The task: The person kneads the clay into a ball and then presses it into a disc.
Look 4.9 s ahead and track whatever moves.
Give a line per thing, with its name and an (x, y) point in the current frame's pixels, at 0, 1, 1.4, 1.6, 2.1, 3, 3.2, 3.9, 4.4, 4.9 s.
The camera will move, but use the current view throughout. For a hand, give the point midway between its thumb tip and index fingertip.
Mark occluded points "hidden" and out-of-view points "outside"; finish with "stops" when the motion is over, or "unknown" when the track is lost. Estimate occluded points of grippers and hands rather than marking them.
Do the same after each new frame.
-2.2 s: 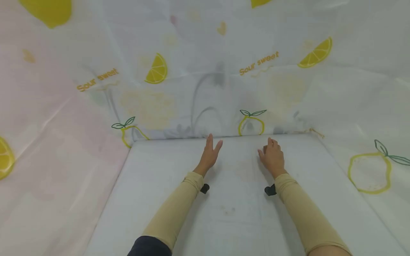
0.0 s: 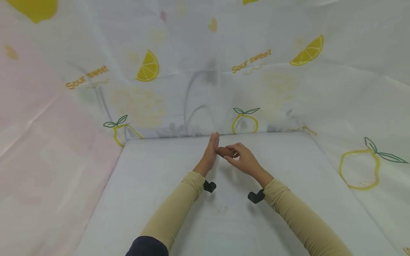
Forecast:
brown lump of clay: (224, 151) (219, 153) (221, 152) (222, 151) (220, 153) (215, 150) (216, 148) (207, 149) (206, 151) (210, 151)
left hand: (213, 133) (215, 134) (215, 135) (214, 135) (208, 132) (206, 135) (205, 133) (197, 130) (193, 129) (199, 133)
right hand: (222, 153) (220, 140) (222, 134) (224, 133) (220, 139) (219, 130) (219, 129) (208, 136) (205, 139) (209, 131)

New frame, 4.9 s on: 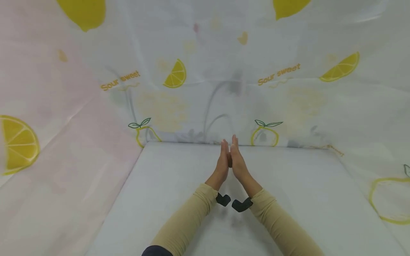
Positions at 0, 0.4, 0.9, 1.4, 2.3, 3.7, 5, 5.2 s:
right hand: (230, 140) (237, 142) (233, 141) (239, 135) (237, 138) (233, 134) (231, 134) (229, 140)

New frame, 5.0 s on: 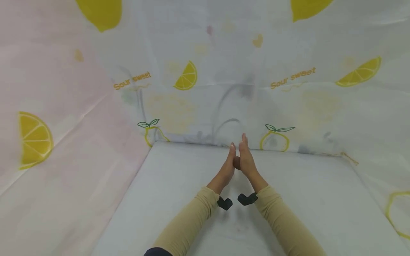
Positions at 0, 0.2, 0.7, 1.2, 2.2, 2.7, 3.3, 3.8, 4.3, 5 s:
left hand: (231, 146) (227, 143) (225, 144) (229, 145) (225, 143) (219, 137) (225, 142) stops
right hand: (240, 138) (238, 143) (232, 147) (238, 133) (238, 135) (234, 147) (242, 142) (238, 144) (239, 146) (241, 140)

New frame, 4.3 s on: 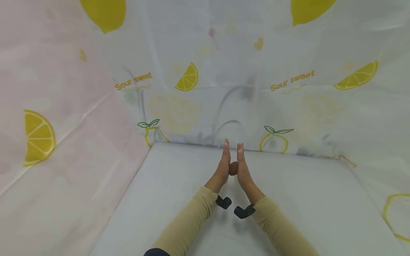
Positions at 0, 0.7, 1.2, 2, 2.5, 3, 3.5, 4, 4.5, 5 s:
right hand: (239, 147) (241, 141) (235, 146) (244, 142) (238, 148) (244, 139) (246, 142) (238, 149) (245, 140) (241, 149)

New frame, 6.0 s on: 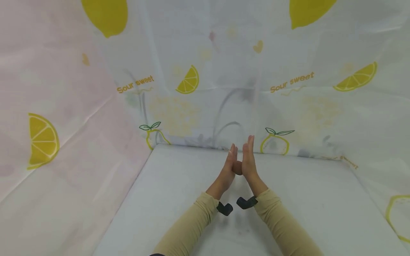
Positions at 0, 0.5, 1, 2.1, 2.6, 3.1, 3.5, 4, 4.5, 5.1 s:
right hand: (246, 140) (238, 153) (246, 140) (238, 145) (245, 141) (238, 149) (246, 138) (240, 149) (242, 144) (247, 139)

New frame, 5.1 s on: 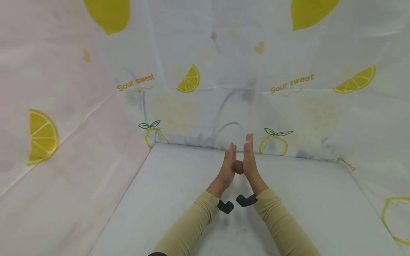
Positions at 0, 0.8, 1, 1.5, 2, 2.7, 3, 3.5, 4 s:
brown lump of clay: (238, 167) (236, 170) (237, 169) (233, 172) (237, 170) (230, 174) (237, 171) stops
right hand: (246, 139) (246, 143) (248, 143) (239, 154) (247, 141) (238, 156) (247, 145) (246, 150) (248, 144)

